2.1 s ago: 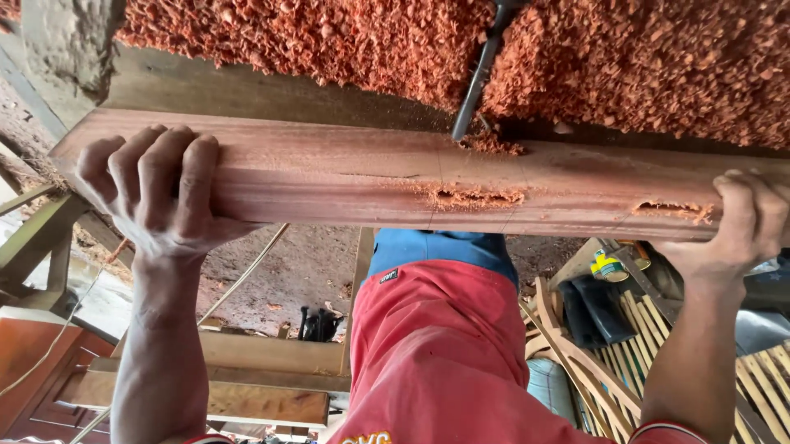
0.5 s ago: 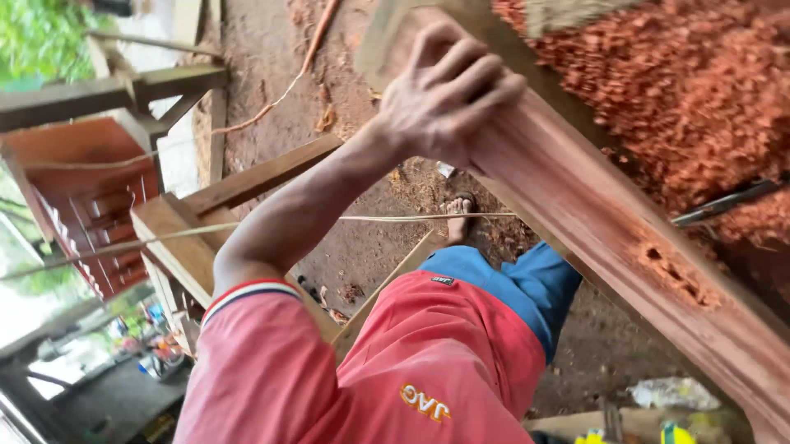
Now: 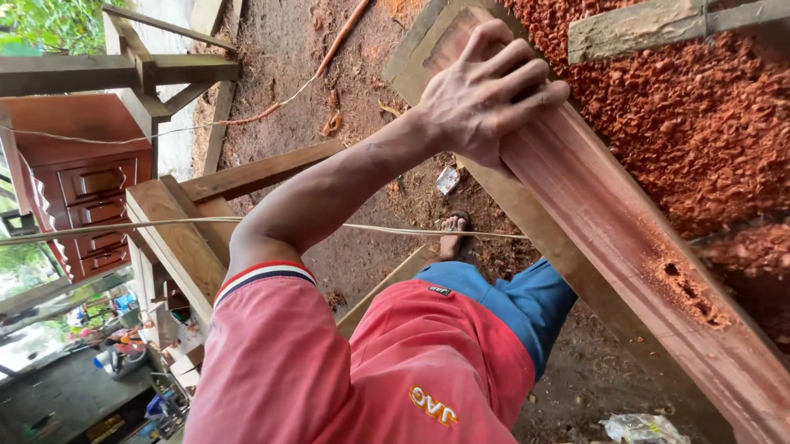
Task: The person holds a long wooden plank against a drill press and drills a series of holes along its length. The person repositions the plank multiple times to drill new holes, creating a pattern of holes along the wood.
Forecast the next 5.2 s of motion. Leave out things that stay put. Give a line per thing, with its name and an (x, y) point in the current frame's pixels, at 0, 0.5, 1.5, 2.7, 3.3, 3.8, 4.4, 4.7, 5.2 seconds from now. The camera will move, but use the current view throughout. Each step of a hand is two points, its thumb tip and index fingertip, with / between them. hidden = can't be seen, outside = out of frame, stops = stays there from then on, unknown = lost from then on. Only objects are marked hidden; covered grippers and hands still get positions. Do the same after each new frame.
long reddish wooden plank: (689, 290) (680, 282) (634, 292) (676, 275) (648, 287) (665, 277) (669, 282) (661, 282) (679, 277)
left hand: (555, 172)/(565, 89) (536, 177)/(574, 89) (527, 147)/(525, 101) (550, 139)/(543, 73) (511, 140)/(515, 116) (549, 128)/(539, 93) (545, 139)/(535, 84) (542, 142)/(538, 87) (556, 134)/(552, 73)

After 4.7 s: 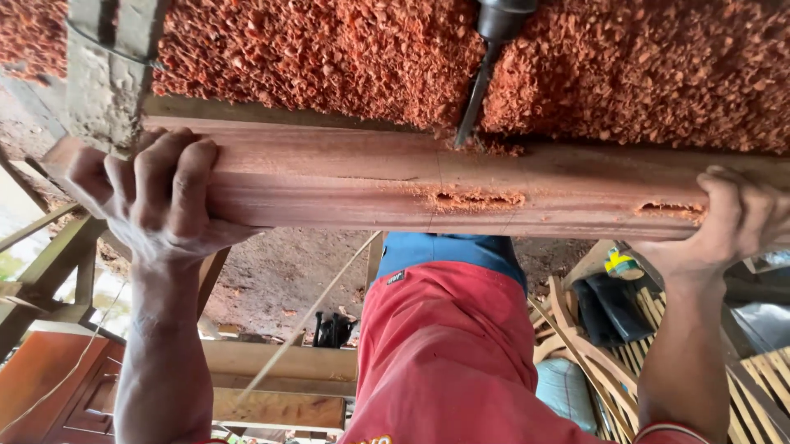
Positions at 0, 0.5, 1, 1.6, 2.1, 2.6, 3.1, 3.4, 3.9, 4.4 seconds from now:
long reddish wooden plank: (476, 190) (480, 182) (479, 205) (483, 200) (482, 197) (487, 196) (493, 189) (497, 187) (502, 182) (479, 208)
left hand: (261, 189)/(206, 149) (265, 172)/(197, 132) (255, 207)/(231, 174) (233, 199)/(232, 166) (220, 195)/(232, 164) (221, 192)/(234, 160) (231, 185)/(233, 157) (248, 176)/(230, 149) (276, 176)/(223, 135) (259, 210)/(235, 183)
right hand: (602, 226)/(700, 182) (609, 213)/(707, 177) (609, 230)/(701, 195) (610, 220)/(711, 186) (605, 234)/(714, 187) (602, 235)/(714, 184) (628, 231)/(724, 182) (629, 228)/(730, 176) (644, 186)/(742, 170) (601, 231)/(690, 200)

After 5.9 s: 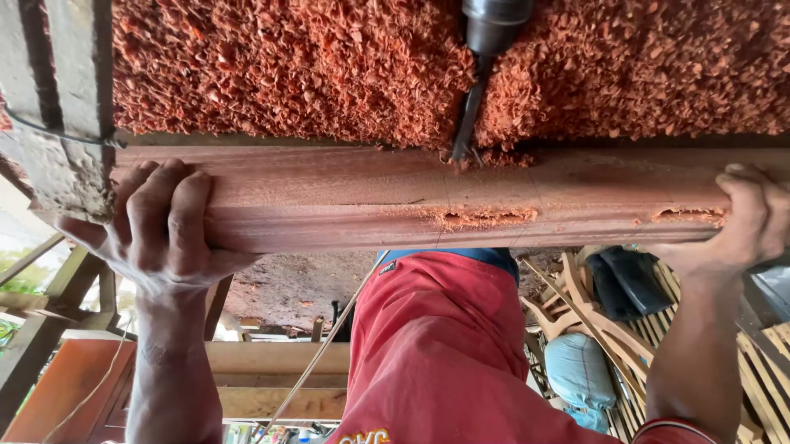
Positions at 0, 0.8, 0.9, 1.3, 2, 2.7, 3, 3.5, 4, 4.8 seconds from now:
long reddish wooden plank: (486, 203) (480, 218) (478, 216) (486, 204) (481, 215) (492, 204) (493, 199) (494, 192) (483, 202) (459, 195)
left hand: (222, 207)/(205, 180) (250, 241)/(223, 214) (248, 237)/(220, 208) (241, 208)/(205, 180) (275, 239)/(227, 212) (243, 227)/(220, 192) (270, 206)/(212, 180) (265, 215)/(210, 188) (249, 213)/(196, 192) (166, 214)/(160, 161)
right hand: (686, 216)/(723, 179) (613, 226)/(718, 184) (615, 231)/(719, 180) (626, 216)/(733, 171) (621, 246)/(726, 177) (623, 232)/(742, 172) (625, 226)/(742, 167) (639, 219)/(752, 155) (642, 249)/(719, 172) (620, 229)/(696, 175)

